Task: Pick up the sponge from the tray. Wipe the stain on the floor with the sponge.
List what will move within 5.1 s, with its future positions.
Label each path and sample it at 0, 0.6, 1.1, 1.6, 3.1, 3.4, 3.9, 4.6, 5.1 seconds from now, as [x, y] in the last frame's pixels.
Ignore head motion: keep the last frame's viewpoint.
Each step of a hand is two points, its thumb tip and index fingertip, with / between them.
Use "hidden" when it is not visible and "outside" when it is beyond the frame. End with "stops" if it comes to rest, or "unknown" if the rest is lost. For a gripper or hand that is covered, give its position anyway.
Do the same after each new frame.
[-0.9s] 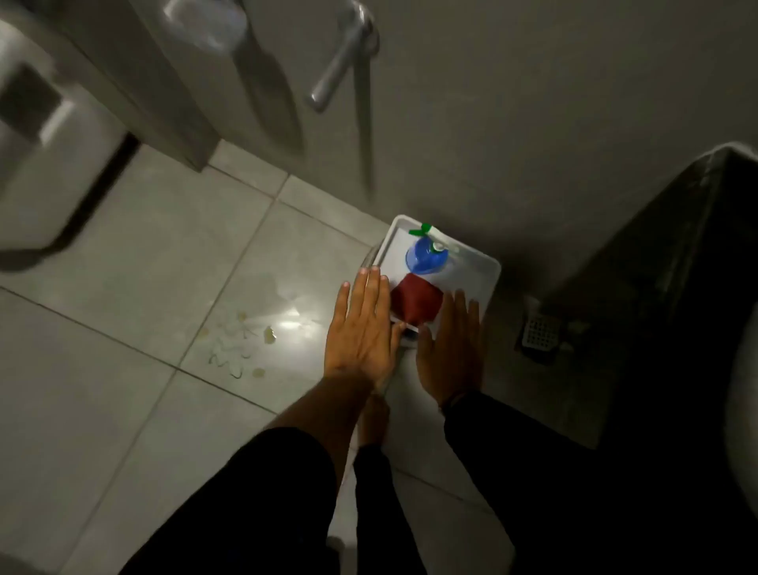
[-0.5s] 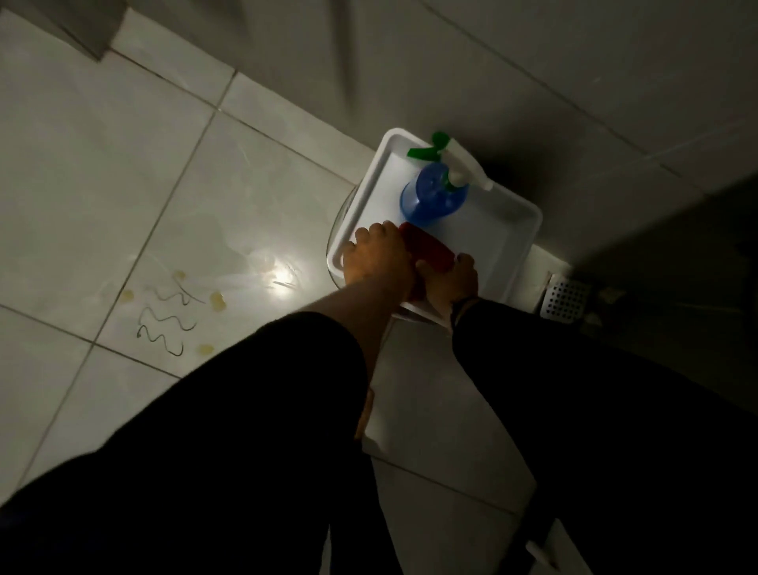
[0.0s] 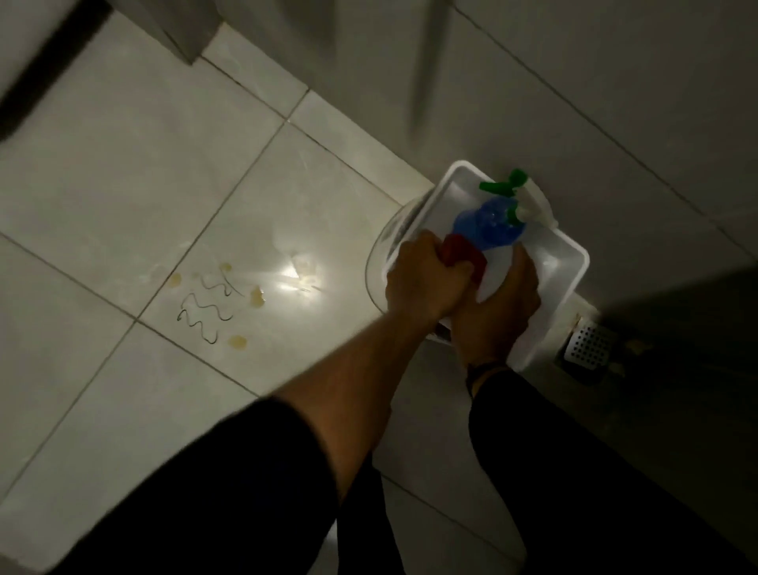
red sponge cloth: [462, 261] [193, 340] [153, 315] [192, 348] [174, 313] [183, 304] [238, 307] [213, 365] [221, 242]
left hand: [456, 259]/[439, 256] [132, 354]/[160, 352] [168, 373]/[136, 365] stops
right hand: [461, 278]/[483, 249] [197, 338]/[196, 312] [167, 331]/[136, 307] [208, 372]/[188, 346] [182, 330]/[165, 306] [196, 328]/[185, 302] [240, 319]/[234, 296] [215, 375]/[198, 357] [214, 248]/[223, 219]

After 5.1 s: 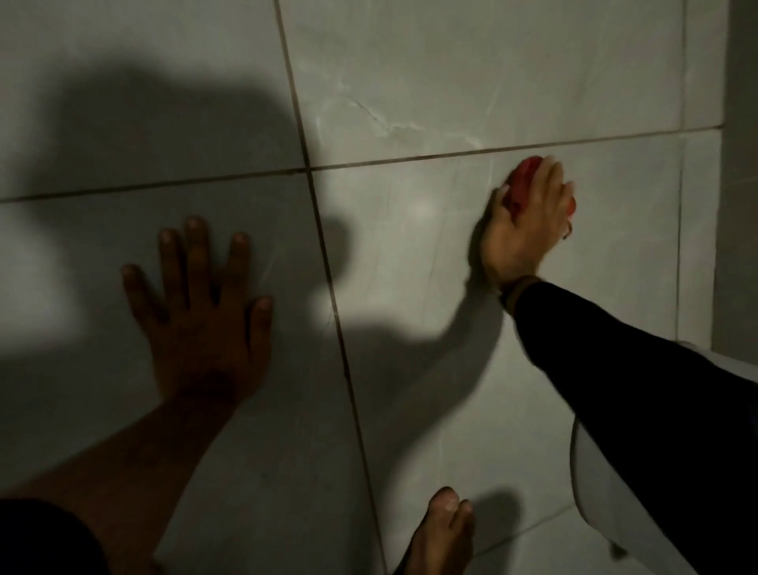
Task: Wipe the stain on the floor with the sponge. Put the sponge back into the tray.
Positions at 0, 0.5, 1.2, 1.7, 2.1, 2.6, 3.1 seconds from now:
red sponge cloth: [535, 196] [488, 286] [530, 229] [407, 419] outside outside outside
left hand: [257, 300]/[229, 237] [257, 300]/[228, 234] [257, 300]/[229, 237] [296, 345]/[268, 295] outside outside outside
right hand: [510, 192]/[552, 168] [456, 280]/[477, 240] [497, 229]/[539, 208] [405, 435]/[404, 386] outside outside outside

